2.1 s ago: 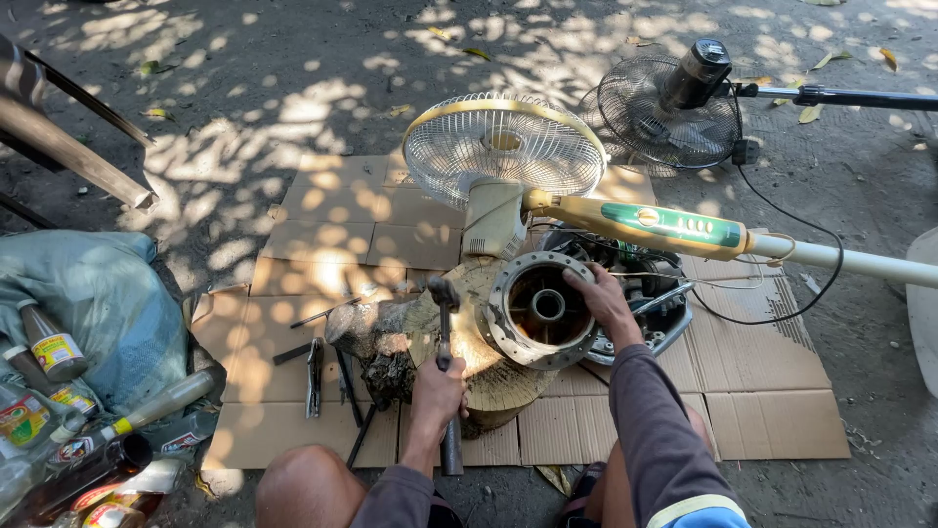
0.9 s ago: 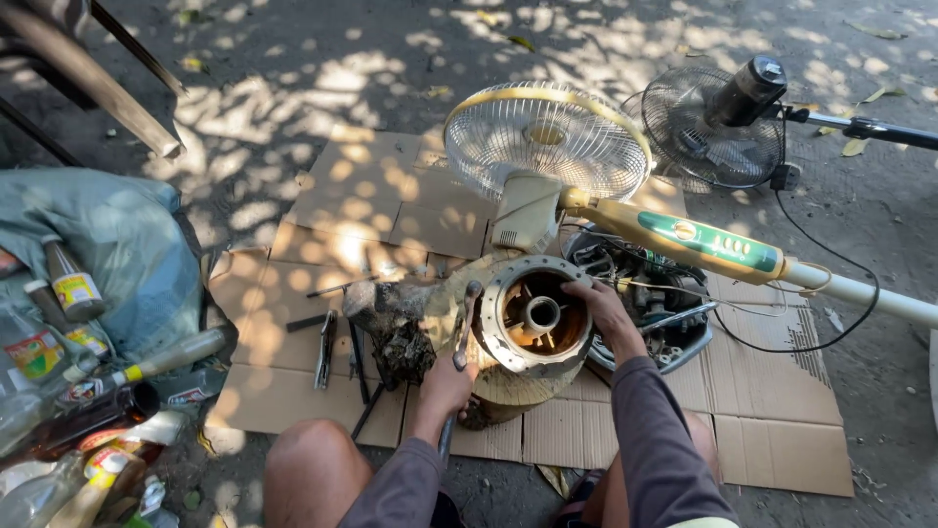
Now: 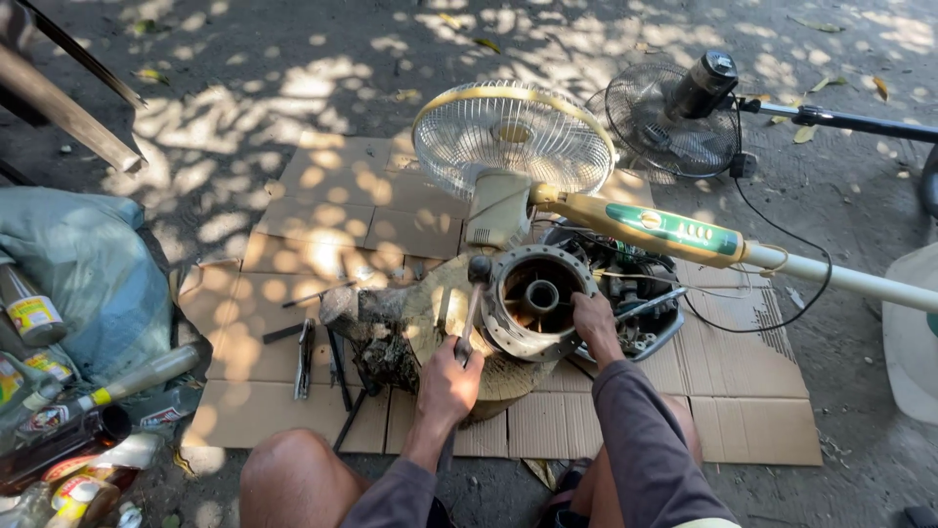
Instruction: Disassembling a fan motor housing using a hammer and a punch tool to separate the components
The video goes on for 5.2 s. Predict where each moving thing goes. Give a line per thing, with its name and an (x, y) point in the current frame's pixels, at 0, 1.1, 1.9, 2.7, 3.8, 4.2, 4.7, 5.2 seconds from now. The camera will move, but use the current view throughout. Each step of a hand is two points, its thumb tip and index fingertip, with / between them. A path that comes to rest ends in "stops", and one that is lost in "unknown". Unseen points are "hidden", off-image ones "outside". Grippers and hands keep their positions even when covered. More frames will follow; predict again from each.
ball-peen hammer: (467, 330) (439, 340) (427, 339) (453, 341) (459, 343) (157, 369) (441, 346) (456, 338)
round metal hub housing: (538, 302) (545, 303) (518, 307) (527, 308) (525, 303) (527, 305) (529, 299) (527, 307)
left hand: (477, 352)/(472, 365) (456, 363)/(449, 380) (443, 360)/(446, 361) (473, 367)/(469, 372) (474, 366)/(463, 366) (359, 307)/(331, 299) (452, 365)/(447, 371) (469, 358)/(466, 366)
right hand: (571, 294)/(591, 294) (588, 302)/(581, 302) (550, 293)/(559, 285) (561, 298)/(566, 310) (557, 295)/(567, 304) (566, 301)/(572, 311) (573, 295)/(575, 301) (563, 309)/(572, 311)

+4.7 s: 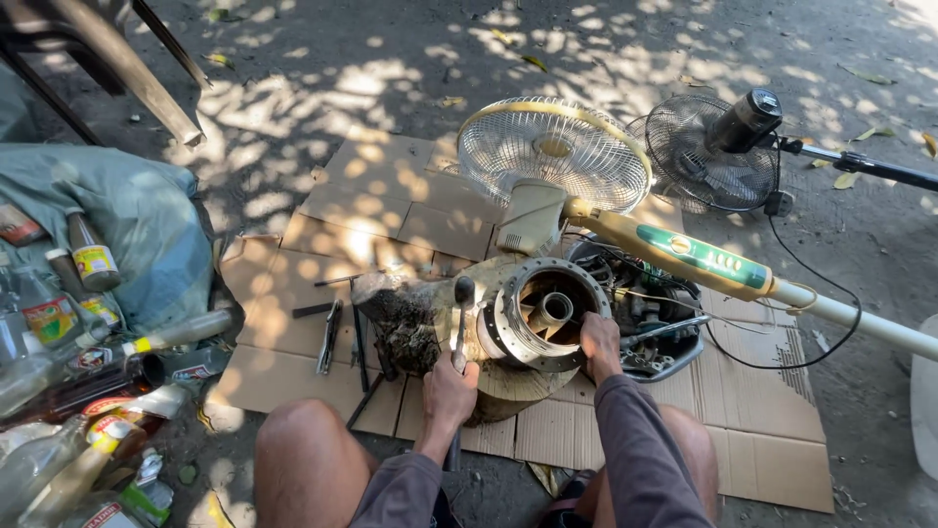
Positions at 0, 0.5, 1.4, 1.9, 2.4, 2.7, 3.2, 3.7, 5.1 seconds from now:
ball-peen hammer: (460, 346) (476, 338) (264, 299) (464, 341) (484, 345) (466, 330) (261, 270) (475, 353) (468, 326)
left hand: (470, 365)/(464, 372) (487, 358)/(483, 366) (441, 279)/(429, 280) (482, 366)/(474, 374) (498, 365)/(487, 371) (482, 356)/(480, 364) (401, 287)/(333, 260) (484, 372)/(478, 378) (493, 343)/(491, 353)
right hand: (593, 314)/(594, 321) (582, 326)/(590, 329) (582, 326)/(587, 325) (587, 326)/(606, 307) (586, 329)/(592, 315) (590, 329)/(586, 328) (592, 324)/(585, 315) (592, 323)/(585, 328) (590, 301)/(591, 320)

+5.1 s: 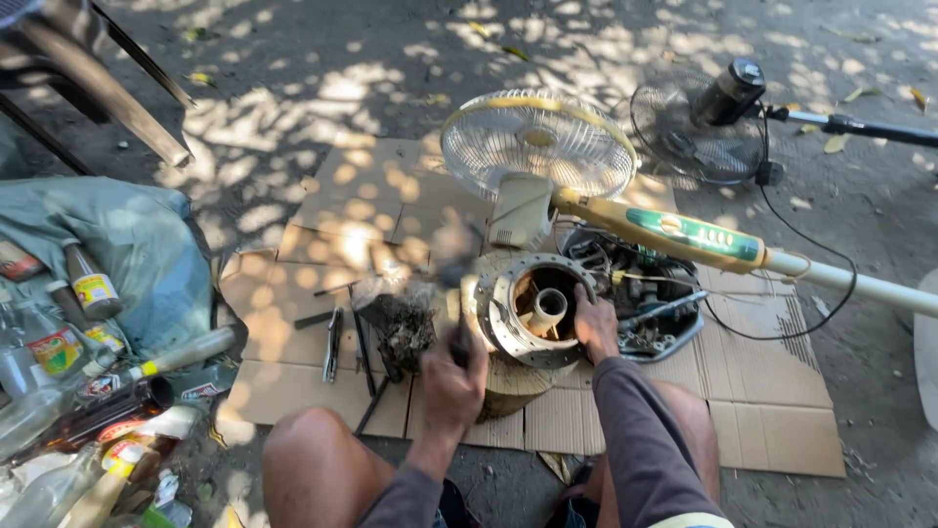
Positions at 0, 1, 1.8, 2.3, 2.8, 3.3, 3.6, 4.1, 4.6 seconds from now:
ball-peen hammer: (456, 323) (455, 367) (466, 332) (458, 347) (474, 351) (165, 397) (471, 345) (455, 360) (482, 356)
left hand: (482, 337)/(481, 347) (467, 382)/(470, 389) (480, 366)/(477, 347) (470, 368)/(470, 376) (484, 370)/(484, 378) (312, 342)/(295, 325) (477, 361)/(483, 364) (471, 373)/(470, 382) (491, 374)/(489, 378)
right hand: (581, 288)/(584, 306) (573, 308)/(578, 302) (580, 310)/(585, 320) (588, 311)/(590, 303) (584, 319)/(579, 310) (584, 320)/(582, 314) (582, 318)/(579, 306) (594, 290)/(617, 289) (586, 294)/(591, 309)

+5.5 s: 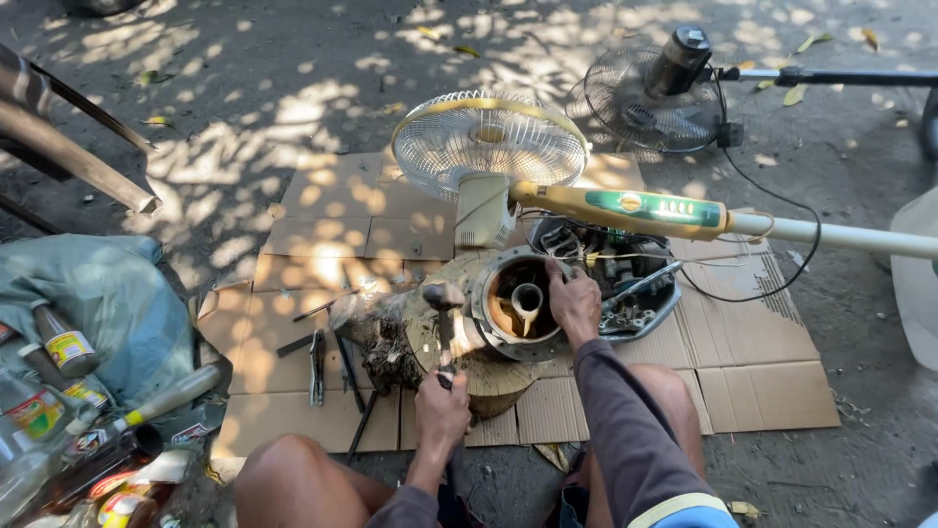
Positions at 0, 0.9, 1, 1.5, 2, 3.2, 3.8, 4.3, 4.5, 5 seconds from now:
ball-peen hammer: (444, 361) (441, 335) (446, 347) (50, 480) (444, 351) (445, 352) (459, 349) (452, 334) (449, 327) (451, 351)
left hand: (462, 373)/(461, 377) (460, 350)/(456, 349) (465, 368)/(455, 365) (273, 390)/(179, 347) (462, 363)/(460, 367) (470, 362)/(469, 375) (475, 371)/(472, 371) unknown
right hand: (550, 260)/(576, 271) (551, 262)/(559, 288) (553, 264)/(559, 292) (557, 262)/(561, 286) (549, 259)/(557, 282) (559, 253)/(562, 265) (556, 262)/(568, 268) (557, 255)/(556, 266) (555, 255)/(559, 264) (556, 259)/(569, 267)

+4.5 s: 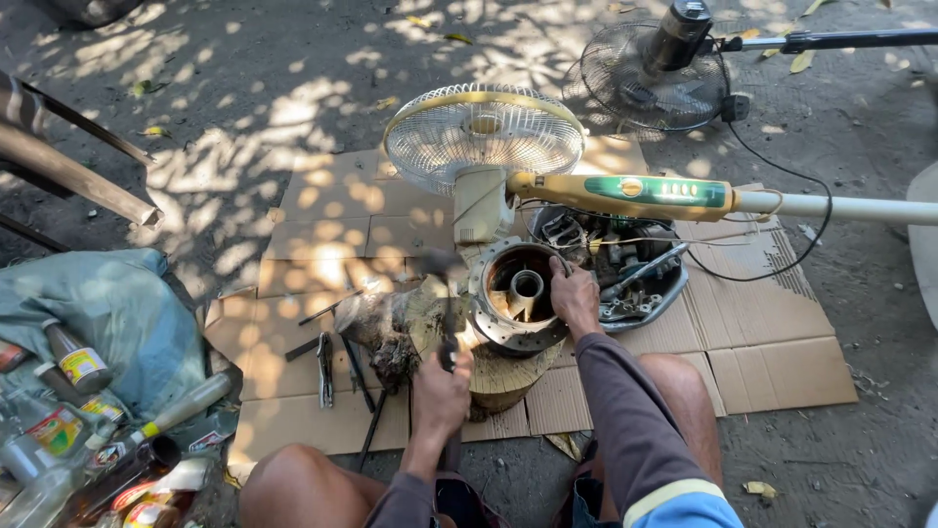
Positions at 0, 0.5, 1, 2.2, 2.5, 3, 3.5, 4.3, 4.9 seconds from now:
ball-peen hammer: (447, 334) (451, 357) (451, 364) (159, 466) (439, 338) (416, 334) (423, 341) (449, 348) (246, 396)
left hand: (457, 352)/(457, 364) (472, 370)/(473, 376) (469, 375)/(470, 376) (289, 403)/(263, 376) (448, 357)/(454, 356) (451, 346)/(451, 345) (452, 364)/(450, 355) (463, 362)/(464, 366) (397, 384)/(375, 357)
right hand: (552, 259)/(557, 268) (554, 262)/(568, 270) (559, 269)/(572, 280) (565, 298)/(568, 293) (563, 297)/(565, 291) (572, 296)/(571, 286) (570, 297)/(573, 299) (574, 292)/(570, 288) (575, 301)/(575, 299)

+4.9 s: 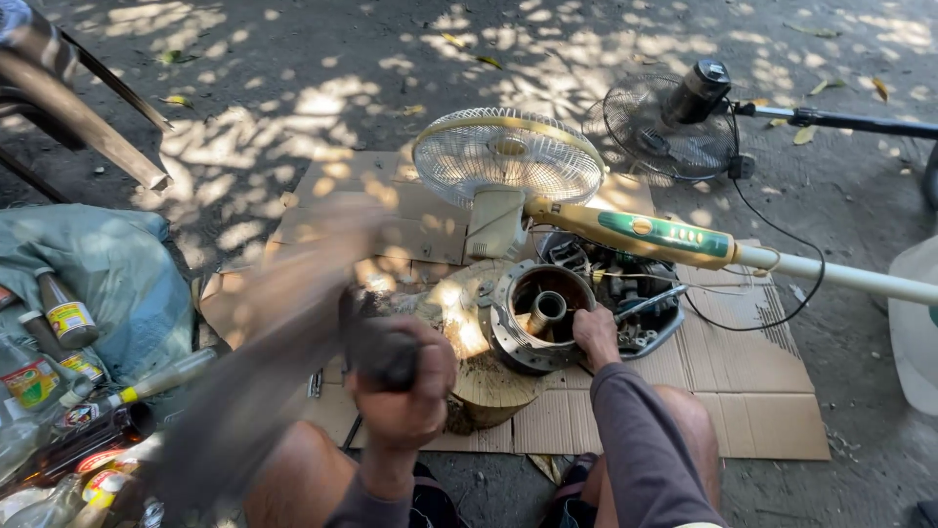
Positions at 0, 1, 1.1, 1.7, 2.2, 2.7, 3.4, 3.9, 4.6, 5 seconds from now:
ball-peen hammer: (300, 352) (454, 374) (456, 375) (459, 375) (464, 375) (471, 341) (470, 334) (477, 330) (294, 350) (469, 360)
round metal hub housing: (541, 315) (540, 317) (544, 319) (521, 308) (547, 312) stops
left hand: (444, 364)/(427, 334) (466, 393)/(468, 404) (465, 394)/(468, 401) (469, 393)/(470, 403) (472, 396)/(472, 403) (486, 360)/(482, 364) (484, 355)/(476, 360) (489, 354)/(483, 359) (396, 319)/(358, 287) (480, 373)/(475, 384)
right hand: (585, 316)/(583, 314) (589, 282)/(575, 284) (592, 284)/(574, 283) (564, 292)/(555, 294) (585, 297)/(582, 293) (581, 306)/(586, 305) (582, 310)/(593, 301) (582, 319)/(586, 309) (582, 316)/(585, 304) (583, 312)/(594, 291)

